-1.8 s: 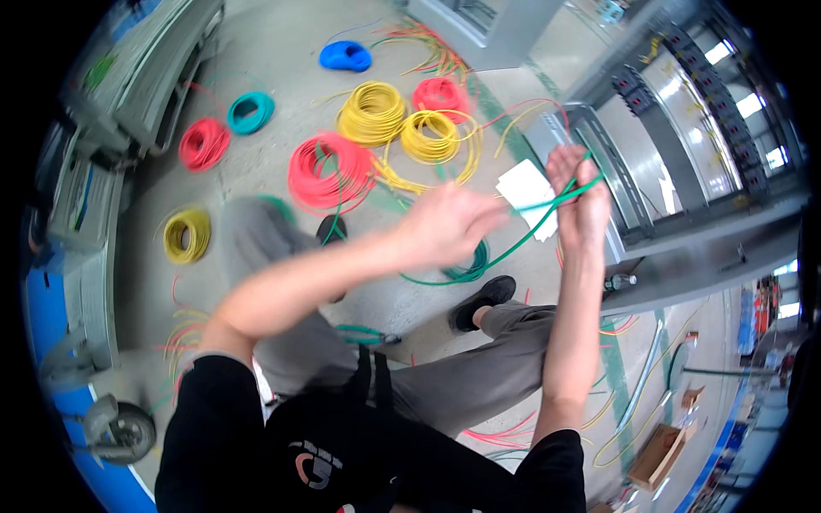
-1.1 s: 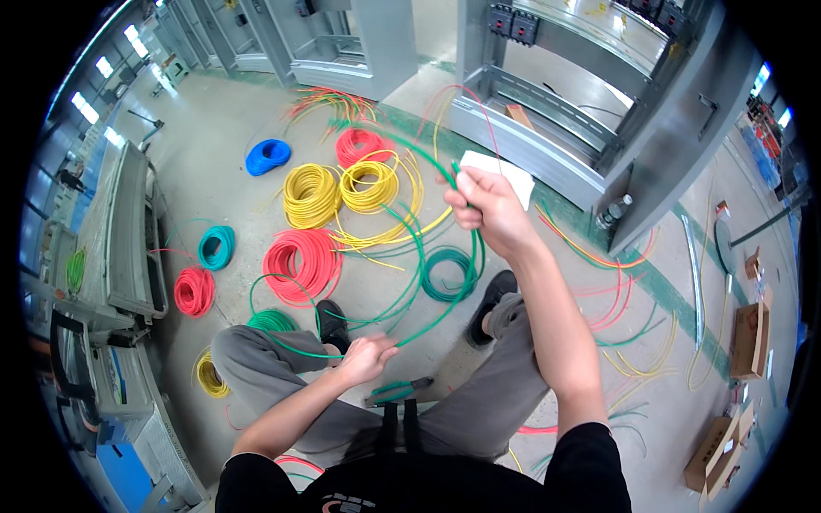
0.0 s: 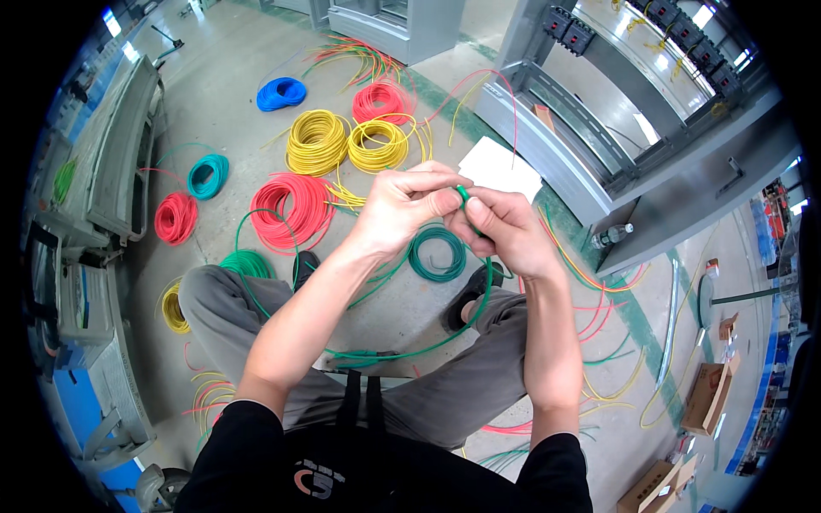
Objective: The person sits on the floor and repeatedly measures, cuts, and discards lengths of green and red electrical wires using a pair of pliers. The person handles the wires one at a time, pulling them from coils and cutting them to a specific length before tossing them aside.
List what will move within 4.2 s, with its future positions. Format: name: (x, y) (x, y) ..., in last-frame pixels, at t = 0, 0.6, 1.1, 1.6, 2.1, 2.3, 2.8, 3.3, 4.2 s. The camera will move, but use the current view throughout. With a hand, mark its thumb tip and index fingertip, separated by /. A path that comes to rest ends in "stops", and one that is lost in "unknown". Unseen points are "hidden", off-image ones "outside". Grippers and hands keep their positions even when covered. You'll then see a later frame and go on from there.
green wire length (measuring sample): (472, 221) (468, 221) (486, 193) (531, 219) (527, 205) (476, 163) (473, 151) (503, 216) (516, 202)
green wire length (new piece): (480, 308) (478, 299) (473, 298) (526, 227) (530, 209) (464, 174) (477, 149) (505, 219) (507, 209)
left hand: (461, 201)/(467, 186) (457, 221)/(459, 189) (471, 171)/(495, 165) (525, 237)/(526, 236) (522, 215)/(521, 230) (488, 60)/(498, 87) (480, 29)/(490, 44) (417, 269)/(408, 282) (486, 262)/(491, 248)
right hand: (471, 202)/(460, 225) (464, 217)/(455, 231) (488, 171)/(474, 176) (578, 137)/(558, 140) (569, 121)/(538, 116) (497, 153)/(455, 158) (483, 156)/(462, 167) (547, 154)/(547, 149) (540, 174)/(540, 182)

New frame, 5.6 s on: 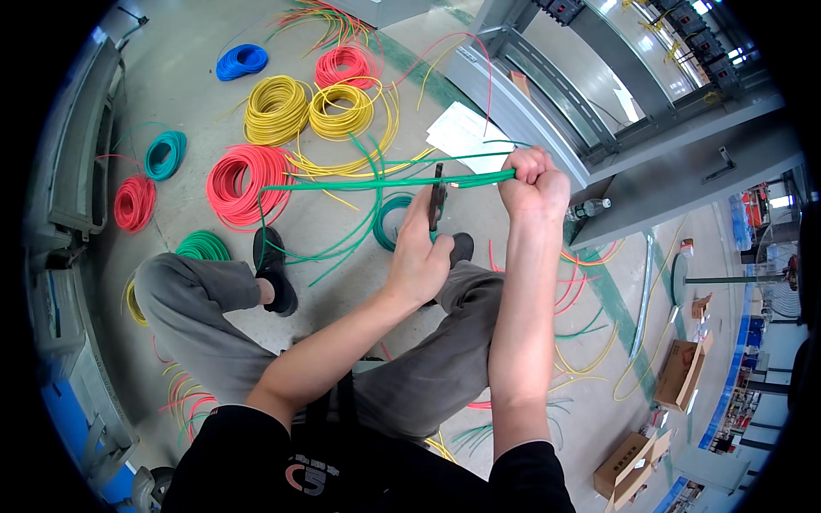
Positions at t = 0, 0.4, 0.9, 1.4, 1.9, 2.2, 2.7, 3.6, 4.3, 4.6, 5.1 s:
green wire length (measuring sample): (511, 173) (506, 179) (505, 178) (497, 174) (483, 181) (430, 144) (421, 104) (579, 360) (553, 317) stops
green wire length (new piece): (505, 178) (501, 184) (501, 184) (489, 180) (480, 193) (430, 152) (339, 195) (331, 234) hidden hidden hidden
bundle of cut green wires: (375, 212) (375, 212) (375, 212) (375, 212) (375, 212) (375, 212) (375, 212) (375, 212) (385, 205) (389, 176) (395, 72)
green-handled pliers: (435, 215) (440, 225) (435, 225) (416, 226) (364, 342) stops
left hand: (442, 237)/(442, 187) (443, 244)/(446, 198) (438, 246)/(447, 204) (438, 216)/(435, 228) (382, 293)/(376, 293) (422, 121)/(435, 136) (367, 188)/(362, 194) (318, 250)/(316, 241) (343, 259)/(339, 253) (369, 219)/(358, 222) (368, 89)/(369, 105)
right hand: (544, 150)/(546, 157) (541, 153)/(544, 164) (547, 152)/(541, 155) (545, 147)/(535, 150) (512, 135)/(495, 147) (426, 155)/(409, 175) (452, 148)/(443, 152) (554, 360)/(552, 356) (508, 334)/(514, 333) (492, 334)/(496, 331) (488, 327)/(489, 324)

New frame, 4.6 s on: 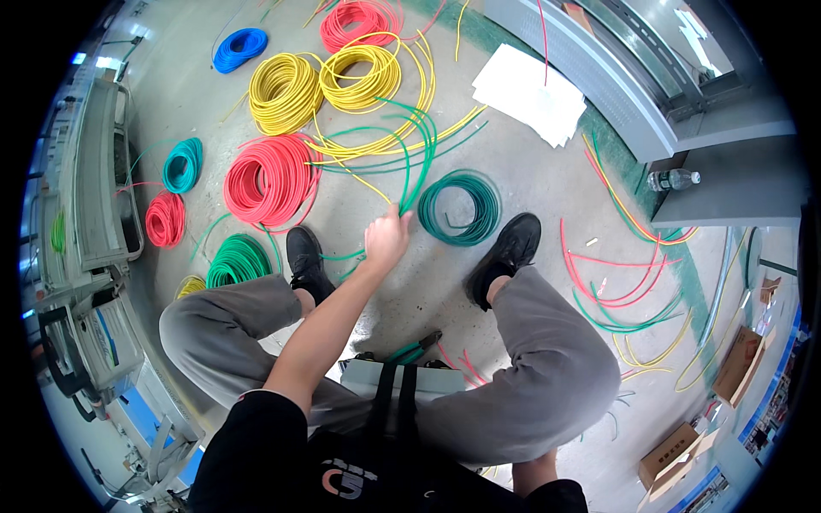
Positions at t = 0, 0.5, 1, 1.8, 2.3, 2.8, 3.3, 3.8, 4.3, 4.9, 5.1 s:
bundle of cut green wires: (408, 192) (308, 51) (410, 143) (420, 129) (413, 135) stops
red wire length (measuring sample): (618, 263) (618, 263) (618, 263) (618, 263) (618, 263) (618, 263) (613, 257) (621, 201) (561, 290) (602, 245) (680, 214)
left hand: (410, 212)/(398, 216) (335, 71)/(349, 94) (388, 163)/(380, 158) (380, 145)/(376, 128) (387, 169)/(388, 150) (407, 196)/(411, 179) (414, 208)/(417, 192) (492, 251)/(500, 230) (351, 312)/(362, 299) (343, 275)/(345, 271) (327, 227)/(324, 226)
right hand: (560, 331)/(565, 324) (555, 326)/(557, 319) (552, 342)/(551, 337) (610, 317)/(611, 323) (597, 307)/(597, 313) (606, 268)/(611, 257) (614, 247)/(616, 241) unknown

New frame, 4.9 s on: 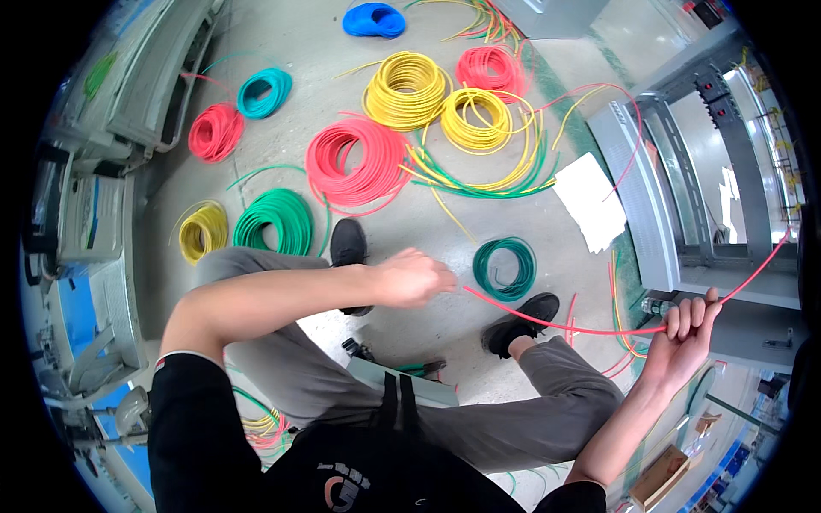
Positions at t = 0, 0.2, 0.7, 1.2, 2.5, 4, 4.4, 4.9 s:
red wire length (measuring sample): (641, 331) (687, 324) (706, 337) (706, 356) (563, 304) (591, 284) (590, 283) (620, 289)
red wire length (new piece): (603, 85) (603, 85) (603, 85) (641, 106) (470, 274) (503, 237) (496, 228) (555, 237)
left hand: (445, 289)/(445, 285) (433, 241)/(428, 238) (604, 188)/(599, 187) (646, 183)/(646, 188) (465, 359)/(445, 391) (463, 352)/(473, 361) (531, 303)/(535, 315) (577, 313)/(573, 323)
right hand: (719, 308)/(710, 288) (723, 315)/(716, 291) (705, 346)/(696, 332) (699, 366)/(693, 347) (583, 228)/(565, 241) (618, 235)/(607, 228) (599, 235)/(582, 232) (639, 236)/(627, 226)

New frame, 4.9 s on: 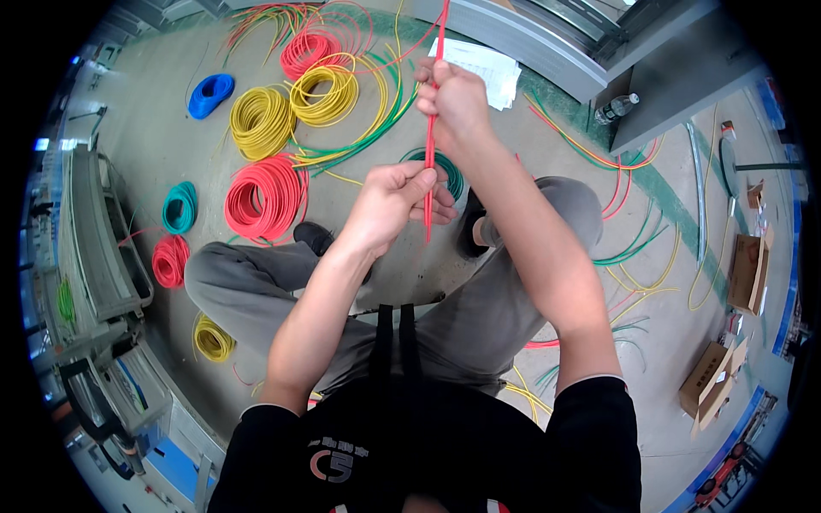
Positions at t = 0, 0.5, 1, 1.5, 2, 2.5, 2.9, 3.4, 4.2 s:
green-handled pliers: hidden hidden hidden hidden (417, 311) (417, 311) (417, 311) (417, 311) (410, 235)
red wire length (measuring sample): (432, 115) (435, 116) (435, 117) (374, 138) (357, 157) (423, 217) (412, 235) (460, 206) (541, 158)
red wire length (new piece): (431, 126) (434, 133) (433, 131) (370, 132) (358, 150) (425, 213) (414, 231) (459, 201) (536, 151)
left hand: (429, 170)/(444, 180) (432, 182)/(446, 188) (432, 185)/(445, 190) (346, 79)/(368, 82) (355, 140)/(368, 141) (408, 242)/(410, 241) (405, 255)/(406, 245) (416, 249)/(416, 250) (417, 234)/(409, 235)
right hand: (439, 60)/(420, 64) (445, 56)/(425, 59) (445, 60)/(425, 60) (381, 156)/(373, 158) (388, 172)/(378, 176) (429, 181)/(422, 179) (419, 193)/(410, 193) (368, 7)/(368, 6) (552, 177)/(537, 152)

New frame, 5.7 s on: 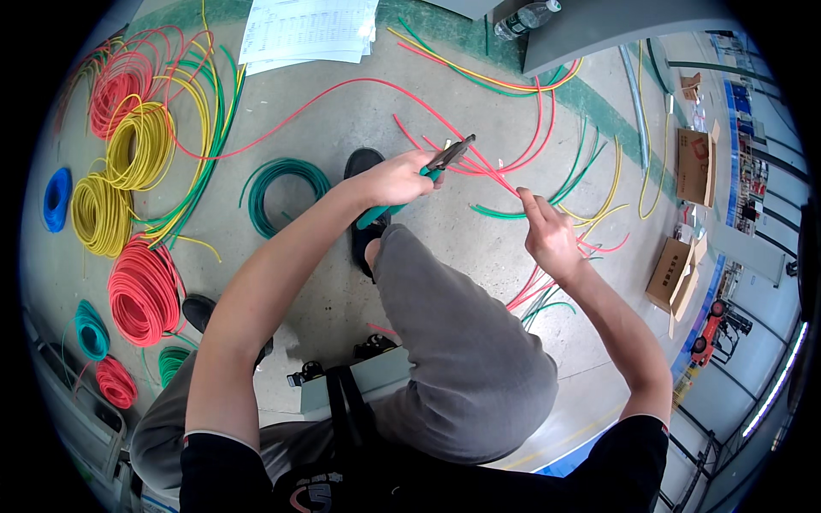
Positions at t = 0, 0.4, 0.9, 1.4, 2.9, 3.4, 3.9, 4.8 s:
green-handled pliers: (421, 176) (372, 186) (269, 339) hidden (273, 327) stops
red wire length (measuring sample): (523, 196) (515, 198) (743, 211) (277, 368) (98, 330) (90, 293) (187, 186) (92, 310)
red wire length (new piece): (516, 190) (506, 193) (721, 468) (304, 479) (248, 222) (218, 184) stops
left hand: (429, 187)/(444, 176) (398, 188)/(392, 175) (265, 290)/(253, 281) (268, 371)/(275, 352) (106, 358)/(111, 345) (110, 349)/(120, 344) (202, 272)/(203, 264) (113, 86)/(112, 72)

